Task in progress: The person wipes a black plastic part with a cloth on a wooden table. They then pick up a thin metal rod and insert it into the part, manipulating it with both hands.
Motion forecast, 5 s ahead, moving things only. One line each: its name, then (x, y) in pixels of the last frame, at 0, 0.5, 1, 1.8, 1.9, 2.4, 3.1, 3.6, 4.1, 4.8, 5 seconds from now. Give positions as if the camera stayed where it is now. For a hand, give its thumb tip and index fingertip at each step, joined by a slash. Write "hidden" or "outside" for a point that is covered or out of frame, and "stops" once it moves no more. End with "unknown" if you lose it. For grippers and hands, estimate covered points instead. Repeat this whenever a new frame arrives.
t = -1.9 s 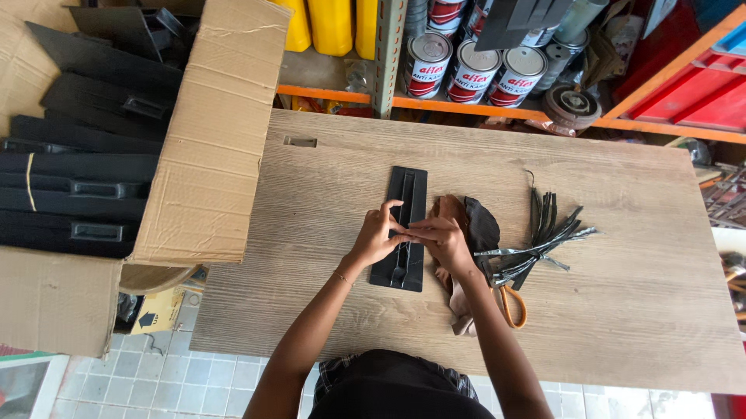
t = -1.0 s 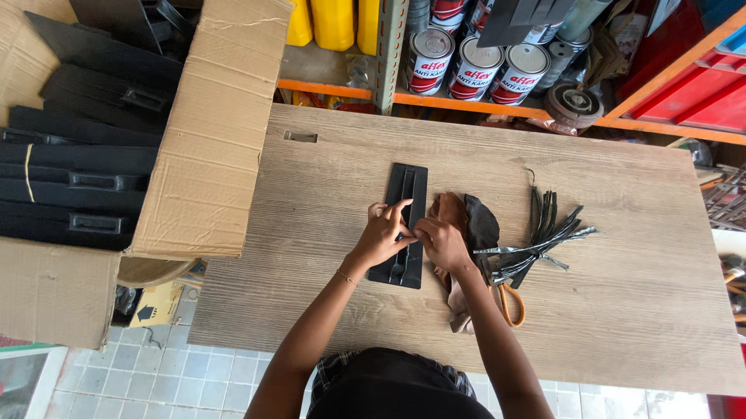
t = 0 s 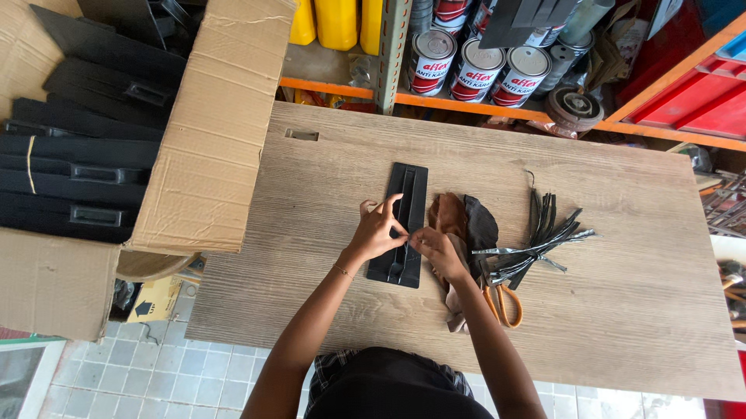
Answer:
left hand: (405, 240)/(402, 193) (399, 237)/(405, 204) (398, 237)/(401, 231) (399, 237)/(388, 230) (400, 237)/(392, 229) (398, 235)/(394, 226) (400, 239)/(396, 238) (397, 238)/(393, 232) (401, 238)/(399, 228) (400, 242)/(395, 242) (401, 242)/(398, 242)
right hand: (413, 239)/(410, 239) (398, 242)/(403, 241) (398, 240)/(400, 240) (398, 246)/(398, 242) (397, 245)/(399, 240) (396, 240)/(395, 233) (404, 246)/(402, 239) (402, 246)/(401, 234) (396, 246)/(398, 231) (402, 247)/(402, 244) (404, 238)/(401, 245)

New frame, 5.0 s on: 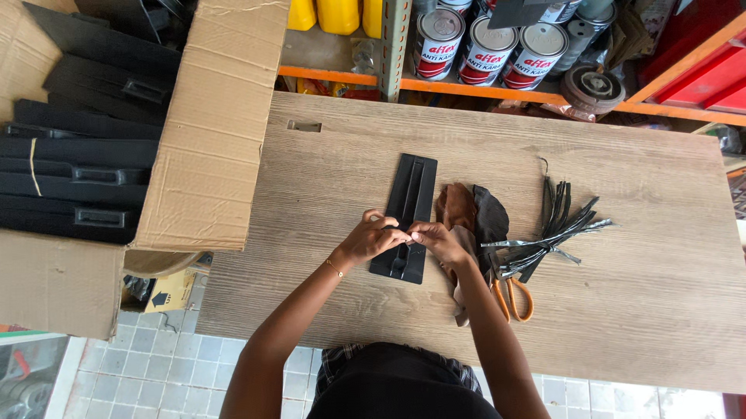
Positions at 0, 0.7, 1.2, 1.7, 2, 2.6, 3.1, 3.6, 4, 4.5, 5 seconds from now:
left hand: (405, 239)/(402, 239) (398, 237)/(379, 222) (399, 235)/(386, 217) (398, 234)/(384, 216) (400, 235)/(383, 219) (398, 237)/(385, 221) (399, 238)/(380, 221) (401, 238)/(379, 222) (399, 236)/(378, 217) (402, 237)/(381, 215) (400, 236)/(384, 214)
right hand: (408, 235)/(406, 241) (406, 231)/(409, 233) (404, 229)/(408, 232) (408, 233)/(406, 228) (410, 228)/(409, 228) (406, 232)/(404, 231) (406, 241)/(402, 235) (405, 236)/(403, 232) (408, 235)/(405, 230) (407, 232)/(411, 227) (409, 233)/(429, 227)

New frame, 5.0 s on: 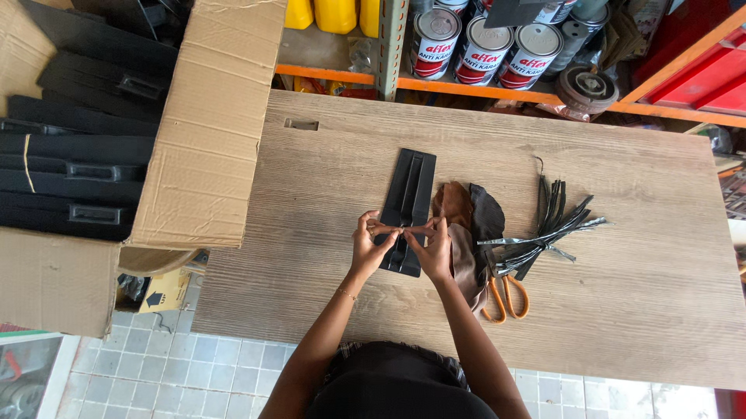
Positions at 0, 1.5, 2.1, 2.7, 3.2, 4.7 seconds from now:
left hand: (398, 233)/(382, 212) (408, 238)/(406, 233) stops
right hand: (407, 230)/(426, 225) (417, 228)/(422, 234) (408, 242)/(404, 230) (415, 233)/(420, 233) (406, 249)/(407, 248) (422, 231)/(420, 230)

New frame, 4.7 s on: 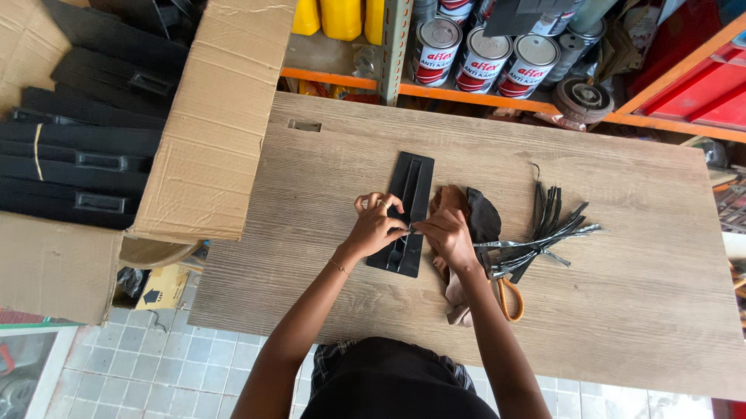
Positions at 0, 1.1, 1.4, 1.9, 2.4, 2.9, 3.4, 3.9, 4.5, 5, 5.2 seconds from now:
right hand: (419, 227)/(417, 226) (390, 234)/(390, 217) (390, 232)/(395, 238) (400, 228)/(399, 237) (398, 230)/(407, 217) (400, 224)/(429, 215) (408, 223)/(425, 218) (402, 228)/(416, 226) (402, 227)/(421, 235) stops

